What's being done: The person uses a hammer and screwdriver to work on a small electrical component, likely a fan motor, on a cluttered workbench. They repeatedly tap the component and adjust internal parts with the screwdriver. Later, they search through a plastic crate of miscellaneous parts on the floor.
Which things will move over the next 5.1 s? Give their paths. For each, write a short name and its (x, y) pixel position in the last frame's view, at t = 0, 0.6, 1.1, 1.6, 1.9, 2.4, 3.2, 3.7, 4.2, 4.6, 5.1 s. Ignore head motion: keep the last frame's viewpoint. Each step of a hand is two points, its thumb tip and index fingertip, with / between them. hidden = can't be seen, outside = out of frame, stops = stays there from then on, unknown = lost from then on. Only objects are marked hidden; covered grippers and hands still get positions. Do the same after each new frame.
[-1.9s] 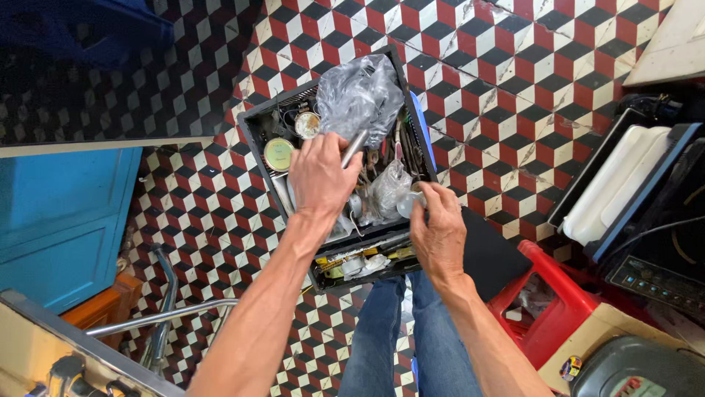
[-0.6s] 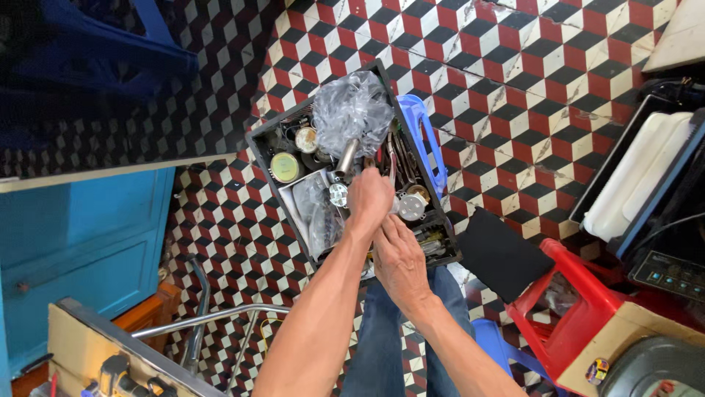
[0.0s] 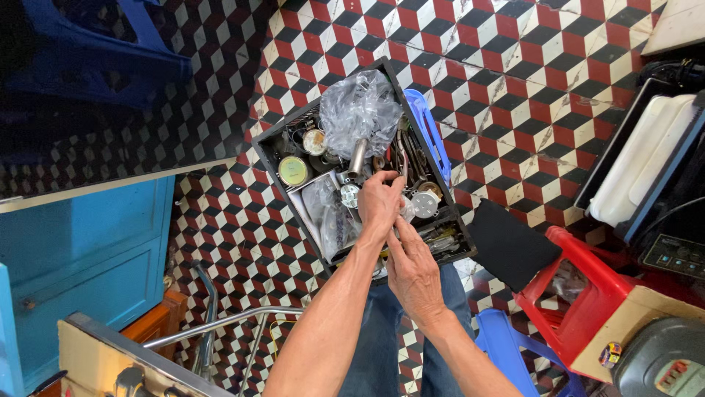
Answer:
large clear plastic bag of parts: (360, 112) (360, 112) (360, 112) (360, 112) (358, 95) (345, 130) (331, 131) (345, 136) (331, 148) (322, 149) (322, 152)
flat metal file: (397, 158) (379, 175) (374, 180) hidden hidden hidden hidden hidden hidden hidden hidden
left hand: (405, 173)/(401, 173) (370, 196)/(369, 198) (363, 209)/(368, 211) (393, 139)/(358, 97) (382, 125)/(368, 78) (319, 148)/(319, 145) (299, 158)/(299, 137) (354, 149)/(323, 113) (330, 161)/(302, 148) (313, 160)/(292, 152) (314, 161)/(295, 160)
right hand: (394, 253)/(390, 222) (391, 246)/(389, 217) (388, 243)/(386, 211) (387, 238)/(386, 201) (388, 236)/(388, 198) (377, 218)/(387, 191) (333, 154)/(324, 151) (319, 198)/(311, 181) (392, 156)/(396, 140) (374, 149)/(374, 138) (393, 159)/(411, 134)

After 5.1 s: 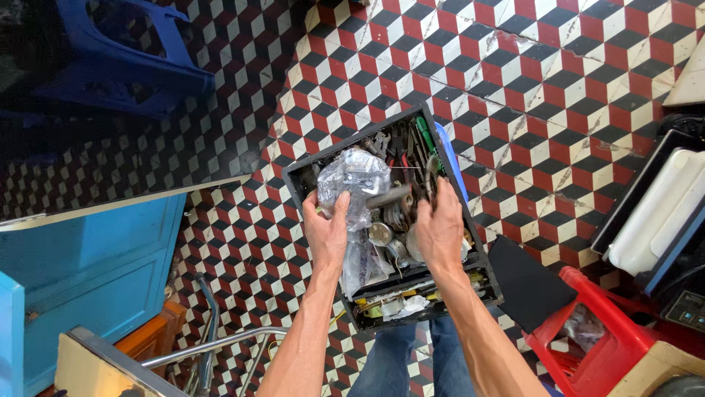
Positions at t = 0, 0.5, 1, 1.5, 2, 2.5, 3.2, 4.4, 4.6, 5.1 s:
small crumpled plastic bag: (414, 244) (414, 244) (414, 244) (414, 244) (414, 244) (414, 244) (417, 248) (424, 255) stops
round silver motor: (458, 249) (458, 249) (458, 249) (458, 249) (458, 249) (458, 249) (431, 274) (411, 279) (415, 274) (414, 255)
green-handled tool: (426, 137) (406, 151) stops
left hand: (346, 194)/(324, 190) (348, 193)/(326, 188) (347, 193)/(326, 189) (350, 191)/(329, 187) (350, 194)/(327, 188) (404, 233)/(394, 205) (429, 287)/(436, 266) (415, 289)/(417, 265) (405, 266)/(413, 253) (360, 253)/(365, 241)
right hand: (425, 197)/(444, 173) (415, 192)/(433, 173) (410, 212)/(422, 176) (419, 212)/(443, 183) (412, 218)/(434, 189) (462, 278)/(471, 262) (438, 282)/(440, 265) (413, 285)/(433, 255) (410, 282)/(435, 250) (414, 270)/(436, 242)

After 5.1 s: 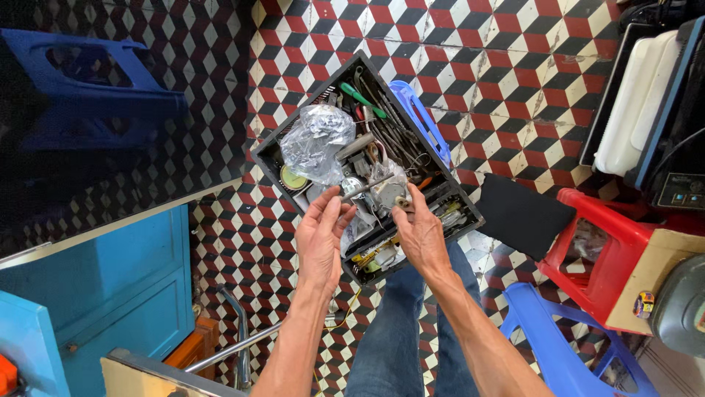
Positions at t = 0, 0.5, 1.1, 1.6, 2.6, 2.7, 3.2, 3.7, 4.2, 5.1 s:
small crumpled plastic bag: (388, 174) (388, 174) (400, 190) (389, 190) (372, 201) (369, 203) (368, 198) (366, 197) (363, 189) (369, 202)
round silver motor: (389, 194) (381, 210) hidden hidden hidden hidden hidden hidden hidden hidden
round brown metal wheel: (423, 167) (423, 167) (423, 167) (423, 167) (423, 167) (423, 167) (384, 188) (396, 184) (365, 90) (361, 82)
slim metal rod tool: (368, 186) (385, 232) (414, 236) (409, 196) (400, 217) (428, 209) (406, 189) (424, 179) (383, 79) (434, 196)
left hand: (334, 201)/(338, 191) (377, 239)/(376, 231) (395, 225)/(401, 200) (378, 198)/(373, 191) (367, 227)/(366, 199) (366, 228)/(364, 202) (370, 224)/(366, 199) (370, 224)/(365, 197) (368, 219)/(363, 191) (367, 228)/(365, 200)
right hand: (393, 208)/(410, 180) (391, 220)/(387, 204) (427, 216)/(410, 220) (404, 206)/(409, 181) (403, 224)/(401, 203) (417, 208)/(421, 193) (399, 192)/(413, 180) (409, 185)/(423, 180) (372, 88)/(388, 80) (435, 207)/(435, 206)

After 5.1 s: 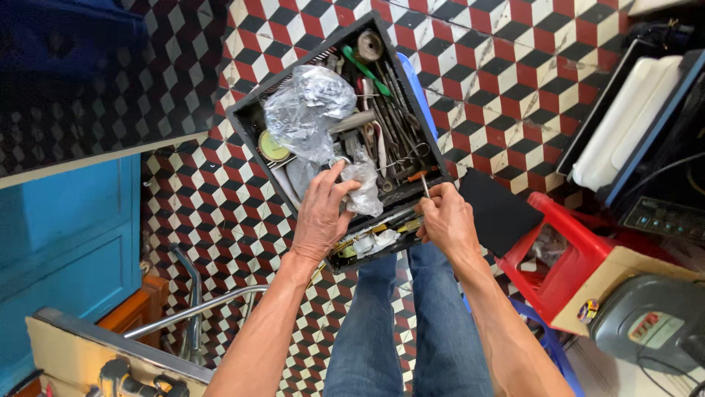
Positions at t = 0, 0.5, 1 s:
slim metal rod tool: (425, 187) (409, 177) (393, 166)
right hand: (425, 199)/(424, 197) (411, 173)/(423, 179) (400, 166)/(415, 171)

